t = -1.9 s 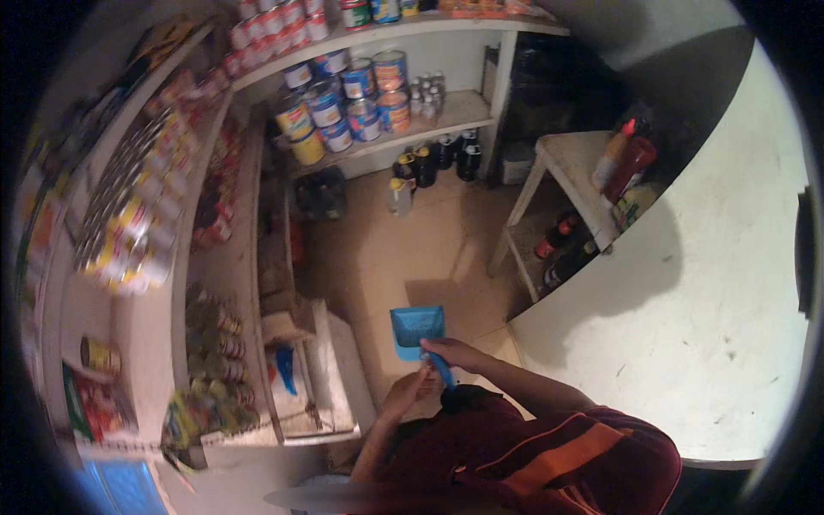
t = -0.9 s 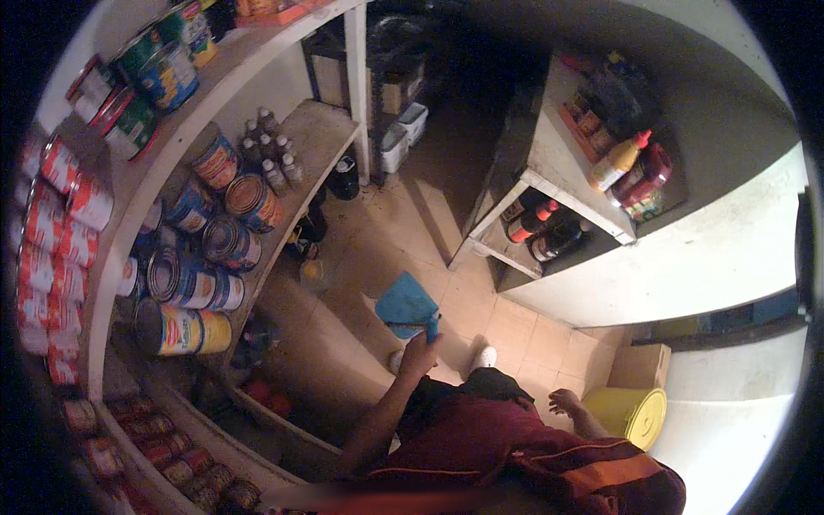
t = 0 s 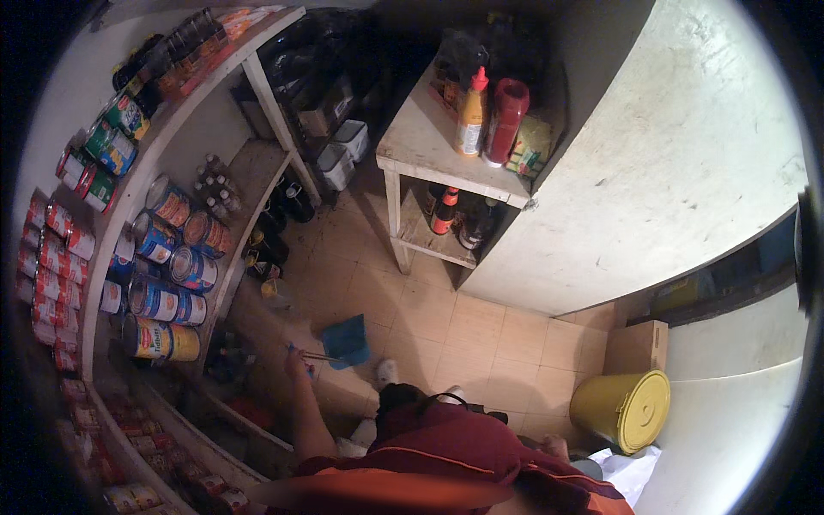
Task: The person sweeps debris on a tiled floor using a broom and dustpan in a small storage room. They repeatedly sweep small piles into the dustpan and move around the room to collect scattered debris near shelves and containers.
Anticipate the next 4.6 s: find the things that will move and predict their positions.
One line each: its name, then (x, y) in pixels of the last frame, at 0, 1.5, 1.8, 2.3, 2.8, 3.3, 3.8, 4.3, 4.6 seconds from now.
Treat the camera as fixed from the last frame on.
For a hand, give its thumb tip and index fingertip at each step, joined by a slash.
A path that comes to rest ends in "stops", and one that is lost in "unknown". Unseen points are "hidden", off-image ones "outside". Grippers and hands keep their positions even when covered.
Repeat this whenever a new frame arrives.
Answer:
left hand: (298, 347)/(305, 350) (568, 326)/(560, 325) (609, 256)/(601, 257) (680, 198)/(675, 200) (680, 203)/(676, 206) (696, 147)/(693, 149) (686, 160)/(684, 163) (702, 134)/(700, 135) (695, 142)/(693, 143)
right hand: (544, 436)/(540, 439) (649, 330)/(646, 328) (667, 291)/(663, 289) (687, 260)/(684, 261) (710, 212)/(708, 213) (713, 222)/(711, 224) (715, 176)/(714, 176) (718, 170)/(717, 171) (718, 153)/(716, 153)

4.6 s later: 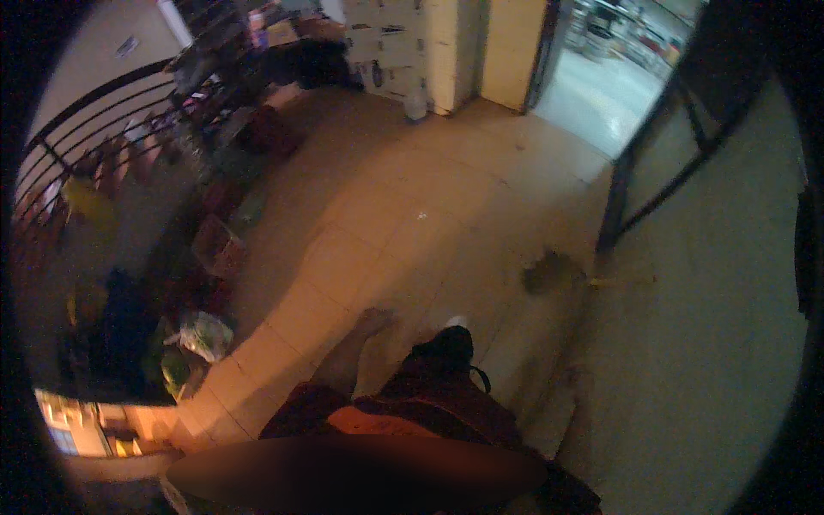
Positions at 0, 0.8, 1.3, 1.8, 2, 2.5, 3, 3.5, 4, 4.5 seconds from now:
soft broom with yellow handle: (582, 279) (574, 287) (576, 283) (535, 268) (479, 279) (321, 304) (187, 404) (187, 404) (142, 423) (126, 414)
left hand: (396, 316)/(392, 315) (475, 303)/(457, 303) (468, 390)/(455, 390) (367, 405)/(351, 400) outside unknown
right hand: (568, 365)/(575, 355) (617, 272)/(617, 260) (606, 272)/(601, 263) (531, 277)/(523, 276) (468, 301)/(464, 300) (270, 309)/(276, 309) (149, 388)/(152, 386) (143, 389)/(144, 388) (112, 422)/(113, 423) (93, 414)/(97, 418)

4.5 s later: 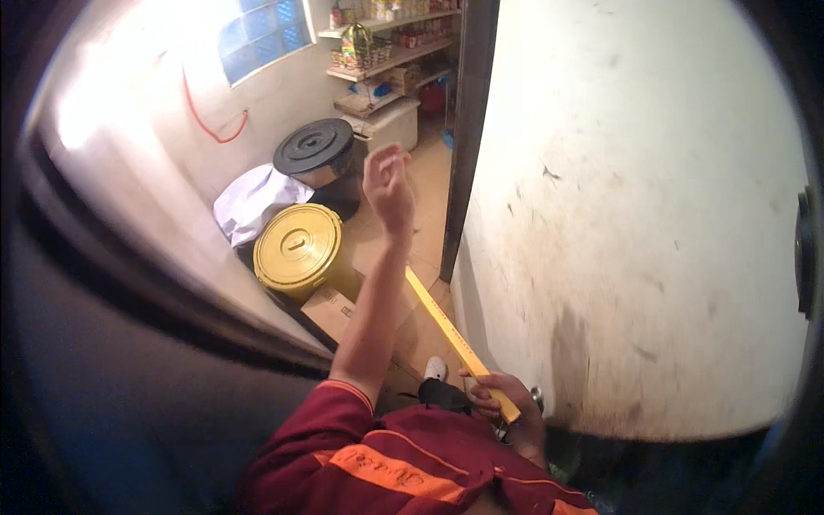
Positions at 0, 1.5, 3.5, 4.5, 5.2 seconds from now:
blue long-handled dustpan: (448, 138) (448, 138) (491, 136) (488, 137) (480, 133)
soft broom with yellow handle: (431, 306) (476, 85) (526, 128) (532, 121) (522, 112)
left hand: (396, 162)/(394, 153) (409, 87)/(410, 89) (484, 93)/(479, 93) (474, 93)/(469, 93) (473, 90)/(468, 90)
right hand: (485, 383)/(466, 379) (472, 99)/(472, 103) (511, 129)/(511, 131) (519, 128)/(517, 128) (512, 117)/(514, 119)

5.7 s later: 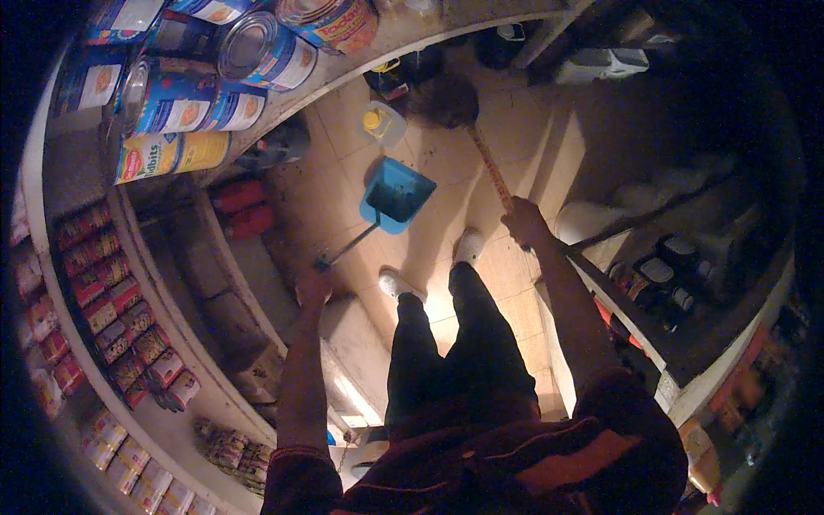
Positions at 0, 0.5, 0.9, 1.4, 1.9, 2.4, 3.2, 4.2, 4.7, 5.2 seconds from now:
blue long-handled dustpan: (395, 196) (385, 199) (379, 205) (373, 226) (412, 257) (420, 260) (398, 256) (493, 97) (492, 90) (486, 81)
soft broom with yellow handle: (476, 138) (505, 171) (478, 217) (449, 304) (519, 336) (508, 349) (446, 288) (563, 157) (545, 150) (544, 123)
left hand: (329, 267)/(317, 266) (315, 266)/(298, 265) (323, 261)/(307, 261) (315, 267)/(306, 264) (340, 273)/(330, 267) (350, 272)/(335, 266) (352, 277)/(343, 276) (425, 103)/(410, 101) (433, 76)/(416, 73) (433, 84)/(436, 80)
right hand: (505, 225)/(511, 216) (526, 256)/(524, 250) (513, 320)/(511, 319) (447, 391)/(454, 382) (519, 367)/(514, 368) (488, 387)/(486, 390) (437, 349)/(437, 350) (529, 216)/(541, 209) (524, 218)/(518, 219) (510, 196)/(528, 185)

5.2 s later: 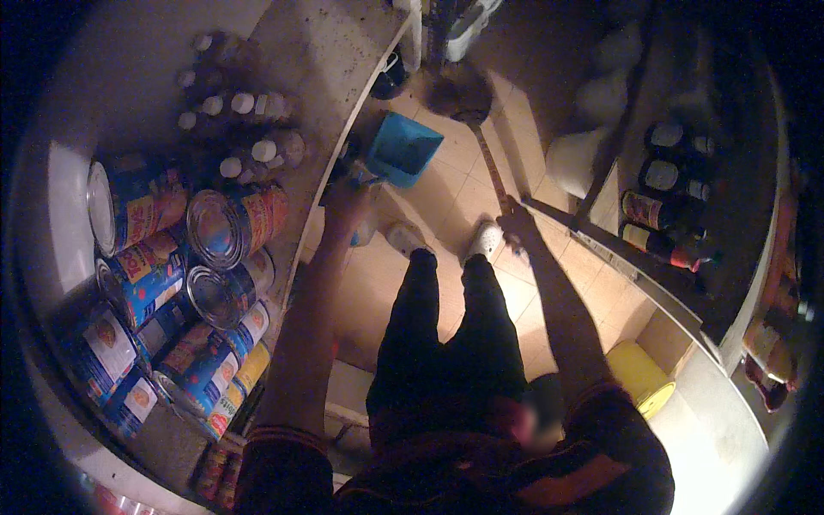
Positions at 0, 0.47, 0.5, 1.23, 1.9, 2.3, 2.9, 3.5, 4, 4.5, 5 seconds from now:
blue long-handled dustpan: (403, 149) (395, 150) (395, 150) (424, 132) (421, 129) (414, 133) (435, 134) (456, 108) (464, 99) (456, 111) (441, 130)
soft broom with yellow handle: (478, 131) (513, 147) (508, 144) (559, 109) (559, 124) (493, 145) (559, 98) (589, 14) (585, 55) (554, 34) (551, 116)
left hand: (366, 194)/(365, 186) (374, 190)/(373, 184) (375, 189)/(374, 184) (355, 187)/(348, 188) (350, 183)/(341, 183) (358, 178)/(346, 178) (347, 177)/(336, 176) (369, 141)/(360, 140) (388, 132)/(381, 129) (374, 150)/(363, 149) (362, 182)/(352, 180)
right hand: (498, 222)/(505, 196) (540, 250)/(547, 224) (536, 239)/(541, 216) (549, 168)/(555, 153) (564, 202)/(557, 199) (495, 244)/(498, 235) (523, 211)/(534, 194) (562, 32)/(565, 33) (566, 111)/(579, 94) (539, 79)/(542, 77) (531, 236)/(544, 217)

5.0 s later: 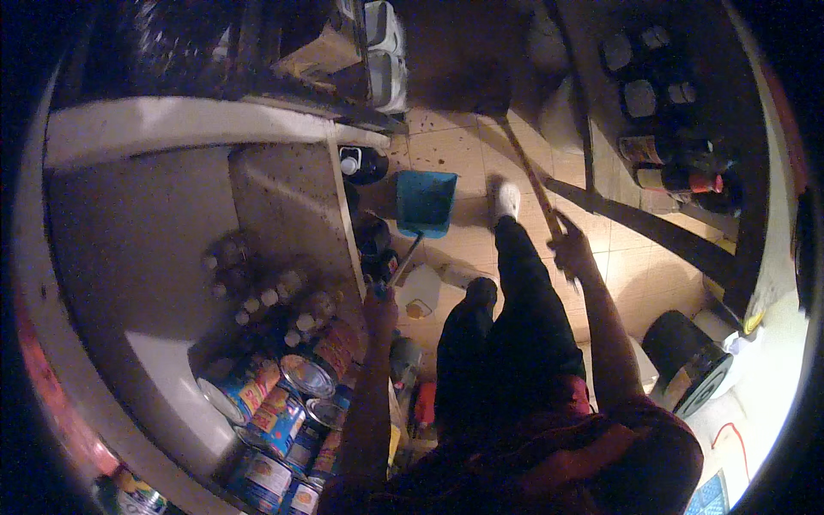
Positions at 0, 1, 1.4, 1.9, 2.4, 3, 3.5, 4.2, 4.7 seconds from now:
blue long-handled dustpan: (425, 203) (430, 208) (428, 197) (426, 202) (424, 234) (422, 258) (445, 248) (480, 318) (480, 341)
soft broom with yellow handle: (503, 124) (514, 65) (494, 82) (492, 83) (524, 189) (502, 237) (503, 225) (495, 184) (472, 246)
left hand: (390, 286)/(383, 286) (397, 296)/(387, 296) (403, 299)/(395, 300) (400, 293)/(393, 289) (394, 293)/(388, 293) (405, 304)/(393, 296) (440, 335)/(426, 331) (509, 400)/(502, 403) (497, 393)/(488, 395)
right hand: (549, 248)/(554, 220) (539, 117)/(536, 108) (529, 147)/(529, 134) (514, 133)/(517, 123) (574, 300)/(578, 274) (556, 336)/(560, 311) (562, 294)/(558, 276) (548, 229)/(545, 226) (557, 283)/(545, 258)

